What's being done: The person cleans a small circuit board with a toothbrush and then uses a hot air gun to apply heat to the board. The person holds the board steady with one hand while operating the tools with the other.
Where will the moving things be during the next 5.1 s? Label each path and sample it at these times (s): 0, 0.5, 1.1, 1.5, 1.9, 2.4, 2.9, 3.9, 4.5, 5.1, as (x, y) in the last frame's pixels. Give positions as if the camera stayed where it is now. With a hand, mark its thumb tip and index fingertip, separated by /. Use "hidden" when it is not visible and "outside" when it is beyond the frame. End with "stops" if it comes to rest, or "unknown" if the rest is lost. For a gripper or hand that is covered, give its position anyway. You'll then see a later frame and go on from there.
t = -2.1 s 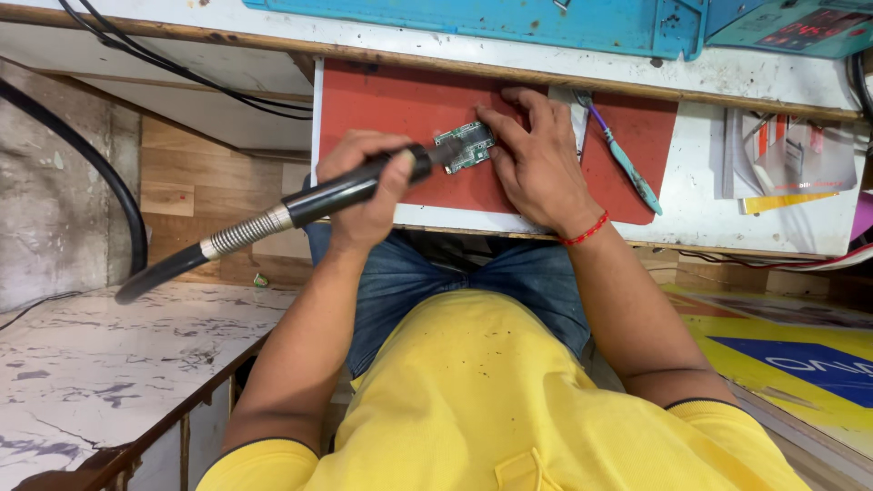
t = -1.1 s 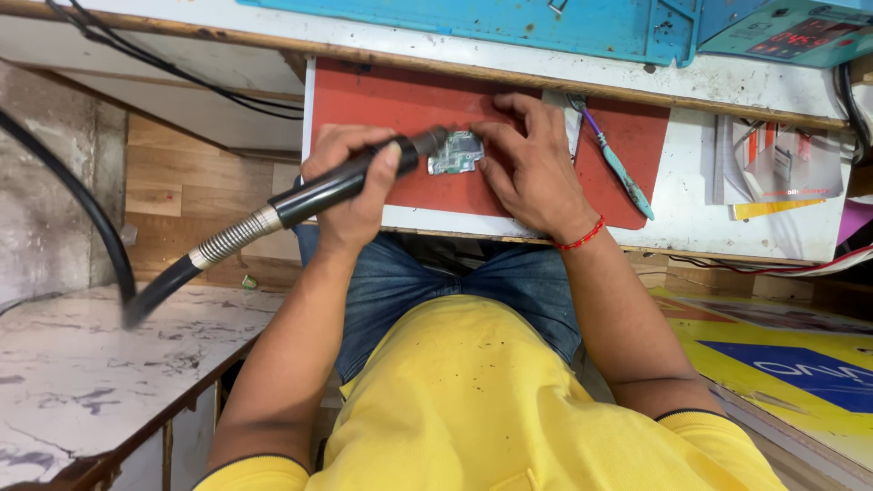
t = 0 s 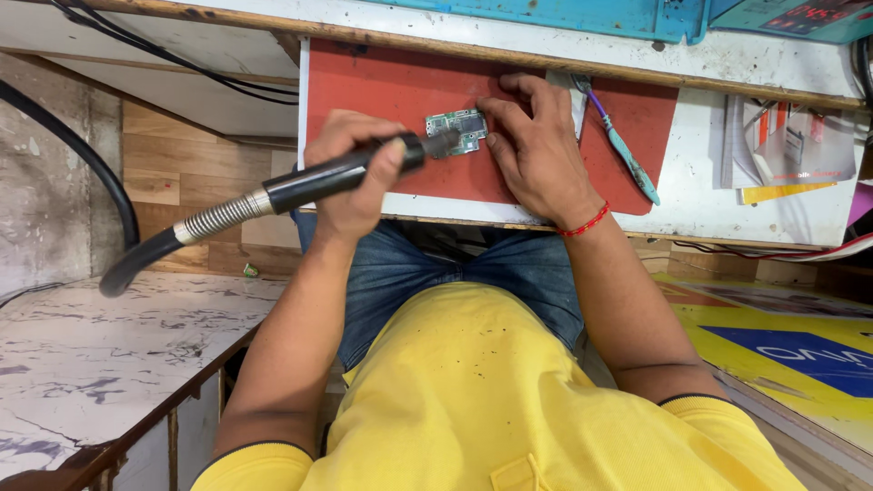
black hot air gun: (327, 179) (331, 171) (353, 186) (348, 185) (336, 174) (326, 172) (331, 173) (344, 182) (329, 177) (342, 181)
left hand: (397, 146)/(391, 132) (399, 132)/(389, 123) (432, 168)/(418, 146) (429, 169)/(415, 146) (404, 135)/(392, 123) (384, 129)/(380, 118) (397, 133)/(388, 122) (423, 165)/(412, 143) (399, 136)/(388, 121) (421, 162)/(410, 143)

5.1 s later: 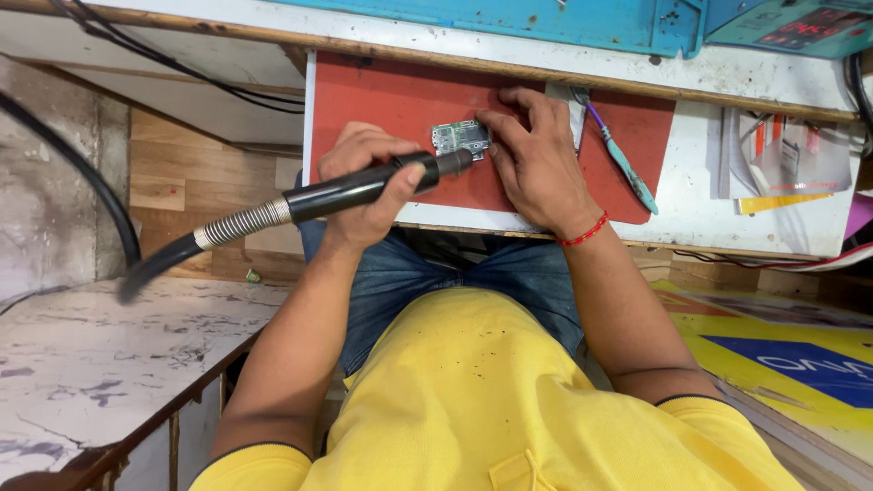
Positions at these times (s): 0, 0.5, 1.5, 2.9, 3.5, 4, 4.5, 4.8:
left hand: (423, 172)/(412, 154) (416, 159)/(405, 144) (414, 150)/(402, 137) (428, 169)/(415, 149) (403, 142)/(392, 130) (420, 160)/(409, 142) (437, 180)/(424, 156) (425, 160)/(411, 144)
right hand: (494, 149)/(482, 112) (472, 168)/(471, 116) (502, 147)/(487, 109) (490, 154)/(494, 105) (492, 156)/(477, 119) (496, 151)/(483, 113) stops

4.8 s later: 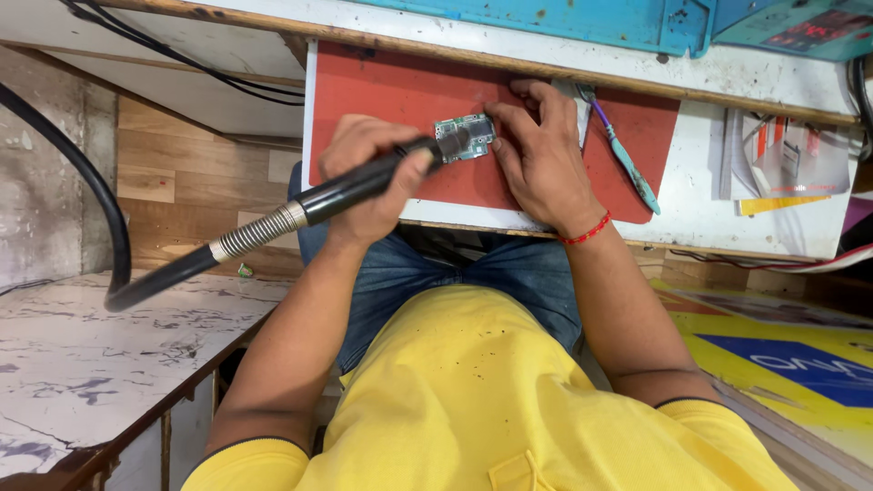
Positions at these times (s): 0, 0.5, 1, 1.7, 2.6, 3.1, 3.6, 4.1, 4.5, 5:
black hot air gun: (352, 187) (343, 177) (336, 173) (342, 172) (340, 176) (349, 179) (355, 187) (347, 181) (347, 181) (337, 174)
left hand: (426, 156)/(411, 139) (412, 143)/(399, 126) (407, 138)/(394, 122) (417, 139)/(401, 123) (412, 143)/(399, 127) (430, 159)/(419, 138) (435, 169)/(421, 147) (421, 150)/(405, 131) (424, 159)/(409, 139) (410, 137)/(395, 127)

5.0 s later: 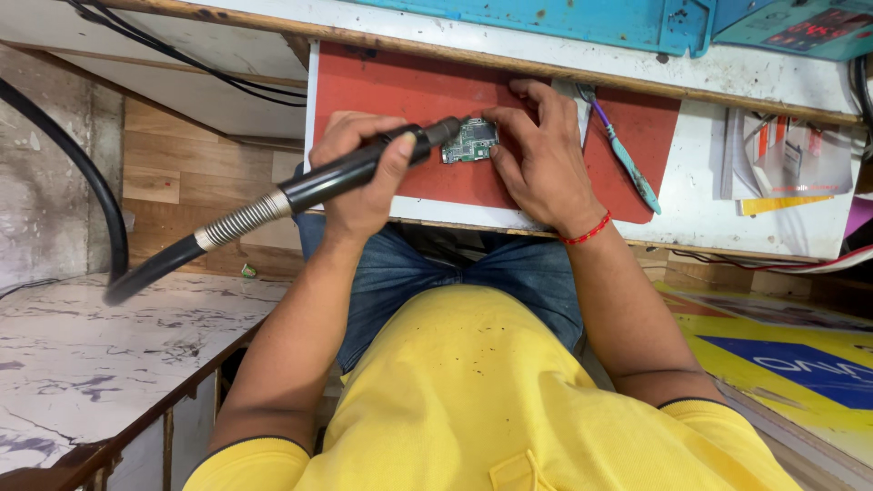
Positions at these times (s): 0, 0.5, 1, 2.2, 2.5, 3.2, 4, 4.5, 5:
small green circuit board: (469, 140) (470, 141) (467, 142) (475, 133) (456, 157) (461, 141) stops
left hand: (412, 138)/(398, 128) (412, 143)/(401, 130) (407, 147)/(397, 134) (421, 174)/(410, 153) (417, 162)/(406, 144) (405, 145)/(395, 134) (418, 166)/(407, 147) (416, 157)/(402, 140) (410, 143)/(396, 133)
right hand: (496, 151)/(488, 113) (498, 153)/(489, 117) (496, 153)/(484, 116) (501, 146)/(499, 107) (485, 164)/(477, 129) (490, 153)/(490, 117) stops

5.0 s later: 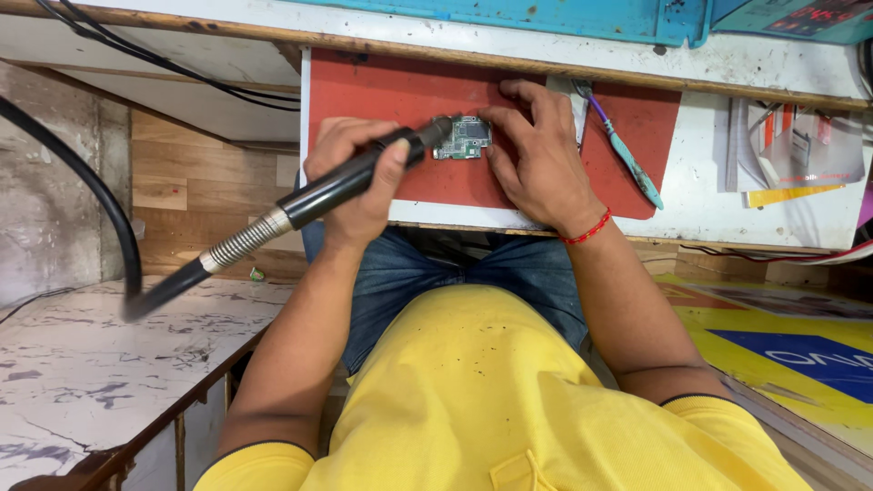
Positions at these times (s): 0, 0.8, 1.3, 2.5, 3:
black hot air gun: (336, 185) (348, 192) (352, 193) (343, 186) (338, 182)
left hand: (407, 144)/(393, 135) (428, 172)/(417, 150) (433, 172)/(417, 150) (413, 148)/(399, 132) (412, 141)/(395, 127)

